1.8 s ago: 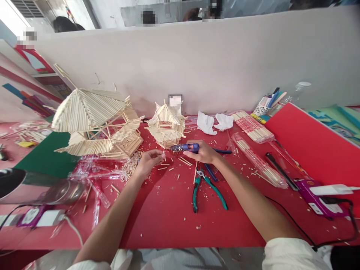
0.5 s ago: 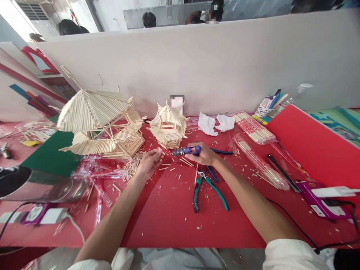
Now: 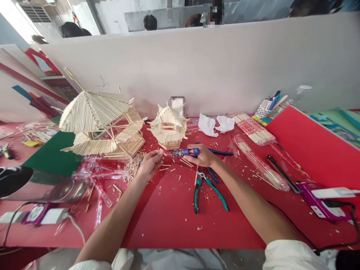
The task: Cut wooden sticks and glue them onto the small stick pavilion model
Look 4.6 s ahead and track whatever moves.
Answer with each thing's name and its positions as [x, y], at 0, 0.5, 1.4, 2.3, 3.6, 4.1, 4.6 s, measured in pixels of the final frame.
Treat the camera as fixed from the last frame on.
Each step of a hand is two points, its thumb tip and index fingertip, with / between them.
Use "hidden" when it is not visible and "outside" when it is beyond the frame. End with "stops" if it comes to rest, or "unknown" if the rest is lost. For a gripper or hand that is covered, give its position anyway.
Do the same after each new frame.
blue hot glue gun: [188, 152] [188, 153] [198, 146] [209, 133] [215, 135] stops
short wooden stick piece: [164, 153] [164, 154] [164, 157] [171, 159] [172, 158] [172, 159] [176, 157]
left hand: [165, 152]/[162, 154] [165, 152]/[162, 154] [168, 159]/[163, 159] [173, 162]/[162, 157] [172, 158]/[160, 156] [173, 158]/[162, 155] [158, 158]/[158, 160]
right hand: [184, 157]/[193, 158] [183, 158]/[192, 159] [194, 152]/[199, 157] [197, 145]/[199, 145] [172, 158]/[174, 160] [172, 158]/[174, 160] [175, 155]/[178, 158]

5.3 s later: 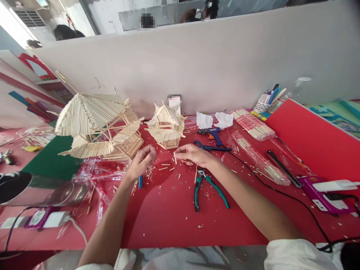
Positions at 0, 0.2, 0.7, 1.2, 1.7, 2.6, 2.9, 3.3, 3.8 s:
short wooden stick piece: [175, 157] [175, 159] [175, 161] [175, 161] [175, 162] [175, 163] stops
left hand: [155, 151]/[152, 159] [159, 152]/[153, 164] [151, 146]/[155, 165] [156, 153]/[150, 160] [163, 163]/[153, 162] [148, 146]/[151, 164] [151, 147]/[152, 163] [157, 156]/[146, 163] [172, 166]/[174, 167]
right hand: [174, 157]/[175, 158] [173, 158]/[174, 159] [172, 160]/[174, 161] [173, 160]/[175, 162] [172, 161]/[175, 162] [172, 162]/[175, 163] [172, 162]/[174, 163] [172, 162]/[175, 163] [171, 165]/[173, 166]

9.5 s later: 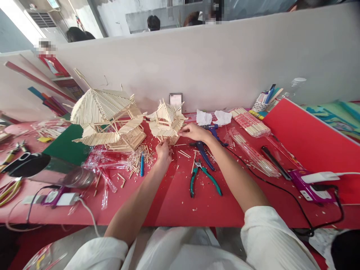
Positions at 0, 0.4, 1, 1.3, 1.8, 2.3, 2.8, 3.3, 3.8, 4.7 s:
right hand: [177, 135]/[176, 135] [178, 135]/[176, 135] [179, 134]/[177, 135] [178, 135]/[176, 136] [177, 135]/[176, 135] [184, 139]/[184, 141] [177, 143]/[178, 143] [179, 139]/[177, 139] [171, 157]/[168, 160] [187, 147]/[189, 148]

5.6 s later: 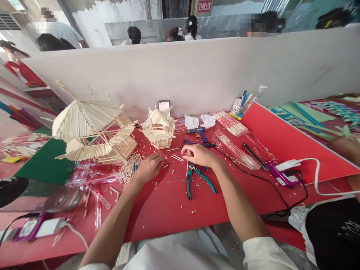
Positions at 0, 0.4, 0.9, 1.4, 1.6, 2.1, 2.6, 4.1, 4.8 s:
long wooden stick: [187, 167] [187, 167] [187, 167] [184, 165] [183, 165] [175, 160] [175, 154] [176, 149] [177, 148]
left hand: [162, 162]/[165, 163] [163, 161]/[167, 158] [167, 164]/[168, 165] [165, 162]/[168, 163] [165, 161]/[168, 162] [173, 165]/[173, 164] [174, 164]/[171, 161] [171, 162]/[170, 161] [170, 161]/[169, 161]
right hand: [184, 156]/[183, 156] [192, 141]/[186, 142] [191, 148]/[188, 150] [187, 156]/[187, 158] [187, 156]/[187, 158] [181, 149]/[178, 153] [174, 152]/[173, 145] [170, 157]/[171, 156] [169, 158]/[170, 157]

